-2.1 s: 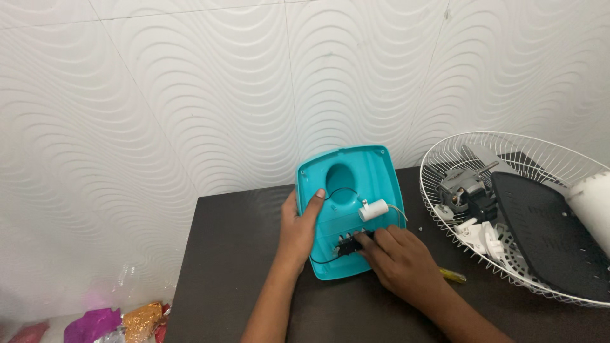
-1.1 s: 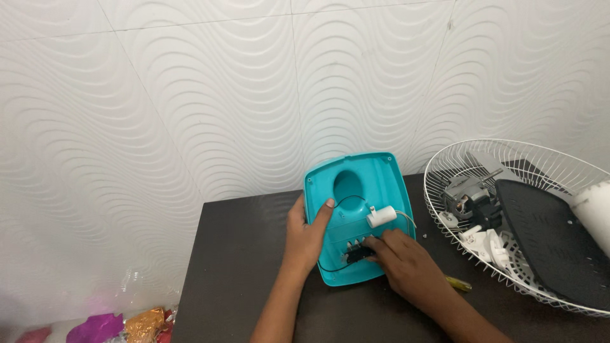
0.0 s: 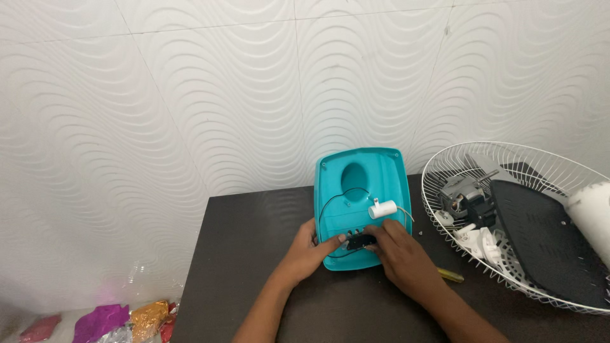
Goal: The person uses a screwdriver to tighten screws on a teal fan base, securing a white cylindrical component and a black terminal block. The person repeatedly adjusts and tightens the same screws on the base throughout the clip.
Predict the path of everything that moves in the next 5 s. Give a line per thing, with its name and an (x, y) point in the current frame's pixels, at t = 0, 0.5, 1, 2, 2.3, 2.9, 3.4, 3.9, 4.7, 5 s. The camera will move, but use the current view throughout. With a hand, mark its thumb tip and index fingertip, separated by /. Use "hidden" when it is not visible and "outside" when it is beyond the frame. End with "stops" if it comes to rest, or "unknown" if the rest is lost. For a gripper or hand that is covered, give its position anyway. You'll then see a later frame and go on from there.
left hand: (342, 237)/(339, 223) (344, 240)/(340, 225) (344, 235)/(341, 223) (346, 232)/(345, 224) (353, 245)/(346, 226) (351, 244)/(345, 228) (352, 244)/(347, 229) (353, 248)/(348, 228) (352, 255)/(344, 228) (353, 249)/(348, 227)
right hand: (373, 250)/(369, 230) (369, 255)/(369, 232) (365, 252)/(369, 231) (367, 250)/(371, 229) (367, 249)/(371, 229) (393, 246)/(403, 225) (386, 248)/(385, 228) (387, 248)/(384, 226) (388, 245)/(381, 223) (389, 243)/(381, 225)

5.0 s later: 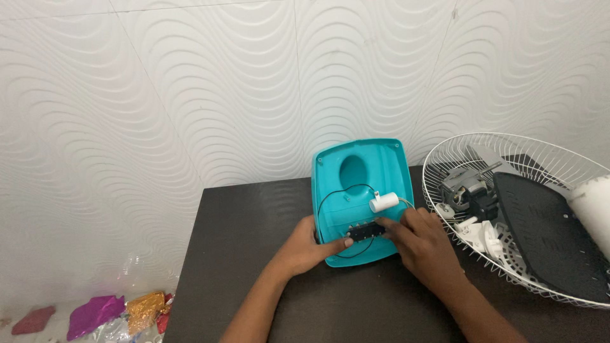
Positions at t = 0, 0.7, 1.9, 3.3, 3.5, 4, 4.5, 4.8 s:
right hand: (387, 238)/(379, 219) (386, 238)/(380, 219) (387, 238)/(386, 217) (387, 232)/(396, 225) (387, 232)/(397, 223) (371, 243)/(368, 218) (373, 242)/(367, 220) (376, 243)/(376, 217)

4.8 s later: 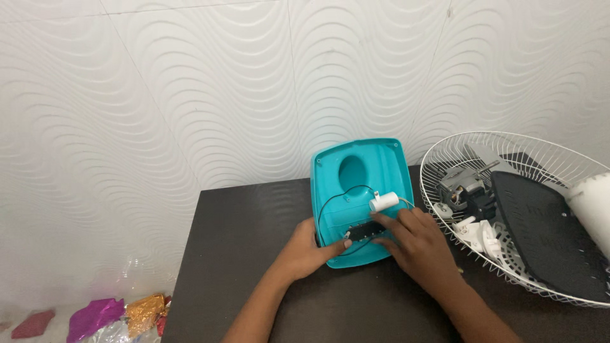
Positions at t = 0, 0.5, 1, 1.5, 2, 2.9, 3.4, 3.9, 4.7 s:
right hand: (377, 243)/(376, 217) (402, 234)/(393, 223) (395, 245)/(391, 224) (390, 241)/(387, 220) (400, 236)/(393, 223) (401, 235)/(383, 220) (394, 236)/(395, 224) stops

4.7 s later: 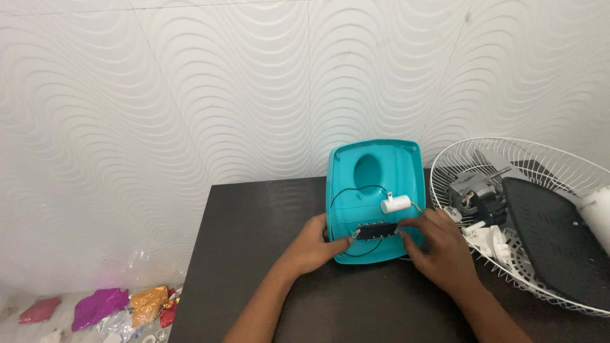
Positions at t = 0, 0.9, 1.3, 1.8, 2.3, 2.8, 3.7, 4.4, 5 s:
left hand: (351, 242)/(351, 228) (366, 239)/(351, 217) (369, 238)/(354, 214) (374, 234)/(347, 211) (375, 234)/(346, 212) (374, 234)/(345, 208) (373, 234)/(344, 207) (373, 235)/(345, 210) (375, 235)/(347, 213)
right hand: (403, 238)/(404, 227) (406, 238)/(406, 226) (405, 238)/(404, 226) (405, 238)/(403, 224) (421, 235)/(409, 209) (435, 246)/(422, 231) (410, 236)/(408, 226) (402, 239)/(402, 232) (402, 238)/(399, 228)

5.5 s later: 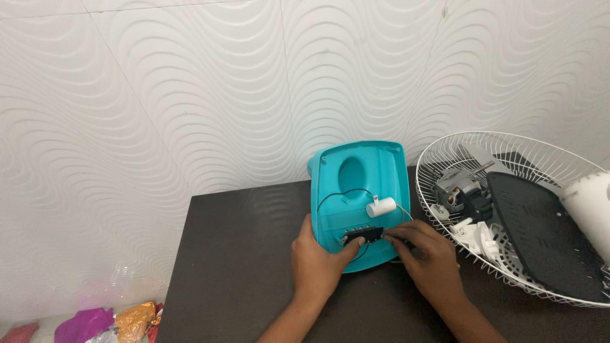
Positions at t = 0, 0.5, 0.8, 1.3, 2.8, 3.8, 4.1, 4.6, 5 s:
yellow-handled screwdriver: (397, 262) (397, 262) (397, 262) (397, 262) (397, 262) (397, 262) (432, 286) (440, 280) (438, 297)
right hand: (391, 242)/(389, 232) (394, 241)/(388, 228) (392, 240)/(390, 228) (390, 238)/(391, 229) (389, 243)/(390, 234) (404, 248)/(405, 235) (440, 279)/(434, 256) (443, 262)/(438, 251) (428, 272)/(428, 254)

